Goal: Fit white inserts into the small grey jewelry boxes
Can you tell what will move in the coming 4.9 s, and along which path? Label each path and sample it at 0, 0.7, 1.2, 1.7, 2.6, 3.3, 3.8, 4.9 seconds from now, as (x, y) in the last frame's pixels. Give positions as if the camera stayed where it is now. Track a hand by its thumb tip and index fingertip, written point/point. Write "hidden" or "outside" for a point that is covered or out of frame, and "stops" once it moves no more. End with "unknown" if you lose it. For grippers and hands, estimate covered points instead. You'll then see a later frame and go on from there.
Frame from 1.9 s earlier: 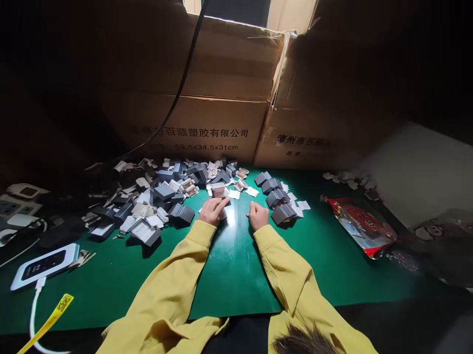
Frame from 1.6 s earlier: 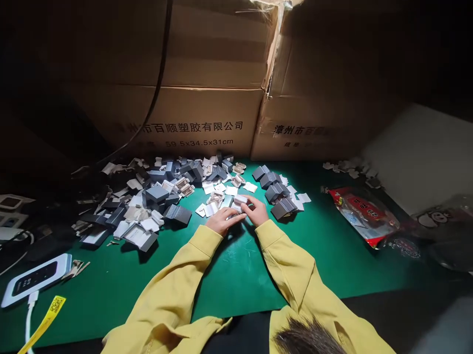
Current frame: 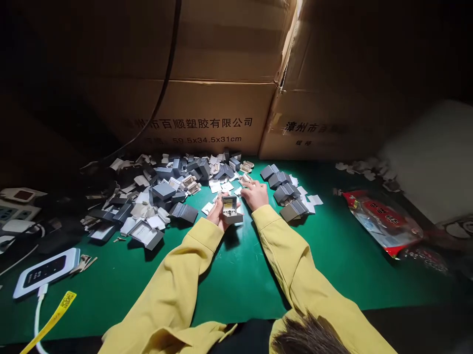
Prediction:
small grey jewelry box: (232, 210) (236, 218) (237, 219) (237, 219) (235, 220) (236, 220) (234, 218) (229, 215)
left hand: (220, 198)/(226, 193) (231, 205)/(235, 198) (233, 206)/(237, 197) (233, 207)/(237, 198) (233, 207)/(239, 201) (233, 207)/(238, 201) (231, 209)/(235, 199) (225, 206)/(229, 198)
right hand: (243, 192)/(242, 195) (235, 213)/(232, 214) (235, 219)/(233, 220) (236, 219)/(237, 220) (232, 221)/(234, 219) (233, 219)/(232, 218) (231, 215)/(230, 215) (223, 235)/(225, 225)

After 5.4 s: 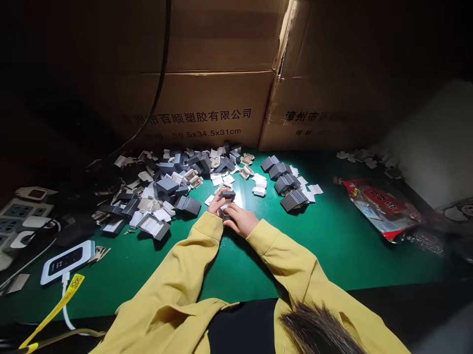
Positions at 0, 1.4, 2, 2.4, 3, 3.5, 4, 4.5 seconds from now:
flat white lid insert: hidden (232, 181) (234, 187) (242, 190) (247, 200) stops
right hand: (222, 223)/(223, 214) (231, 185)/(227, 182) (235, 189)/(237, 189) (245, 194)/(241, 185) (250, 201)/(246, 197) (220, 226)/(227, 206) (232, 213)/(234, 198) (246, 204)/(247, 198)

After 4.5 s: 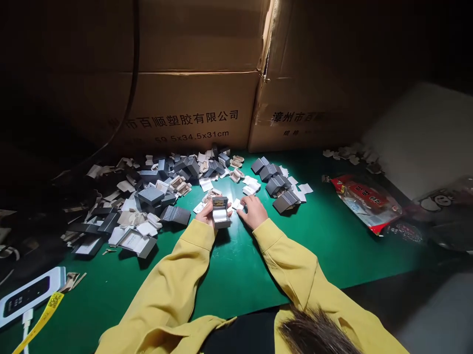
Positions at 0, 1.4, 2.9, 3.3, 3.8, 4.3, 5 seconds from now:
small grey jewelry box: (221, 212) (230, 216) (231, 218) (234, 218) (230, 218) (228, 217) (224, 215)
flat white lid insert: (237, 205) (242, 196) (231, 208) (234, 208) (231, 208) hidden hidden
white cushion insert: (249, 190) (249, 190) (249, 190) (249, 190) (249, 190) (249, 188) (244, 199)
left hand: (215, 202)/(219, 196) (224, 203)/(231, 198) (228, 205)/(234, 199) (230, 206)/(236, 200) (232, 208)/(233, 203) (231, 207)/(231, 204) (225, 204)/(226, 199)
right hand: (238, 209)/(239, 202) (246, 198)/(248, 192) (237, 206)/(234, 208) (238, 206)/(237, 205) (235, 208)/(234, 204) (246, 194)/(246, 187) (248, 206)/(248, 200)

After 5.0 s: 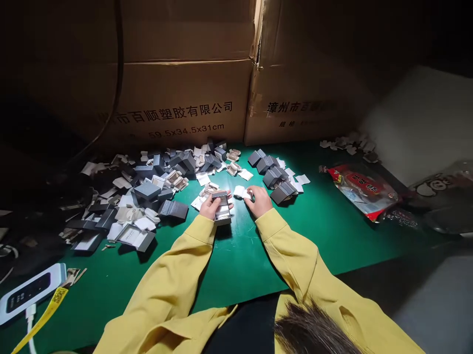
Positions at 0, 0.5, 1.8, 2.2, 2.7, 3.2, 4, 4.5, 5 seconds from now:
small grey jewelry box: (221, 208) (223, 212) (228, 217) (229, 216) (228, 214) (221, 209) (217, 212) (220, 202) (221, 204)
white cushion insert: (241, 193) (235, 194) (238, 195) (238, 195) (243, 194) (243, 189) (244, 189) (226, 199) (227, 205)
left hand: (221, 197)/(223, 193) (224, 199)/(226, 195) (232, 207)/(233, 197) (234, 208)/(236, 198) (230, 206)/(230, 199) (221, 206)/(216, 189) (219, 220)/(217, 203) unknown
right hand: (246, 199)/(245, 193) (239, 200)/(237, 194) (239, 202)/(235, 190) (240, 203)/(236, 191) (244, 200)/(242, 190) (242, 196)/(242, 187) (241, 195)/(242, 185) (227, 206)/(226, 193) (225, 211)/(225, 202)

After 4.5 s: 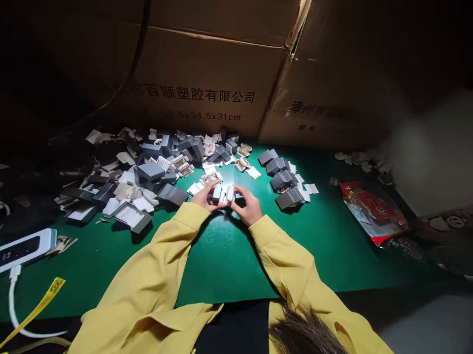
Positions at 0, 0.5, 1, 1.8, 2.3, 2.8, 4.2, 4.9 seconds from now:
right hand: (230, 202)/(231, 188) (226, 206)/(228, 196) (227, 205)/(226, 200) (229, 208)/(227, 200) (230, 210)/(229, 204) (229, 206)/(229, 202) (225, 209)/(224, 205) (224, 212)/(224, 200)

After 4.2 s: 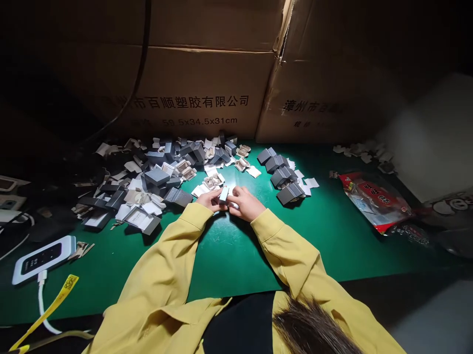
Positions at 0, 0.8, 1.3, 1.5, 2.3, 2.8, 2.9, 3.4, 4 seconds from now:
small grey jewelry box: (226, 198) (226, 198) (231, 202) (234, 200) (238, 204) (239, 206) (240, 205) (235, 211) (235, 209)
left hand: (227, 207)/(227, 189) (227, 206)/(227, 190) (233, 200)/(233, 186) (234, 199)/(232, 194) (237, 206)/(233, 203) (235, 203)/(230, 210) (234, 202)/(231, 208) (232, 202)/(233, 196) (233, 200)/(230, 196)
right hand: (229, 208)/(227, 204) (228, 210)/(227, 199) (231, 202)/(236, 210) (237, 197)/(239, 204) (241, 200)/(239, 191) (240, 196)/(240, 194) (240, 196)/(240, 194) (235, 205)/(235, 199) (235, 200)/(236, 200)

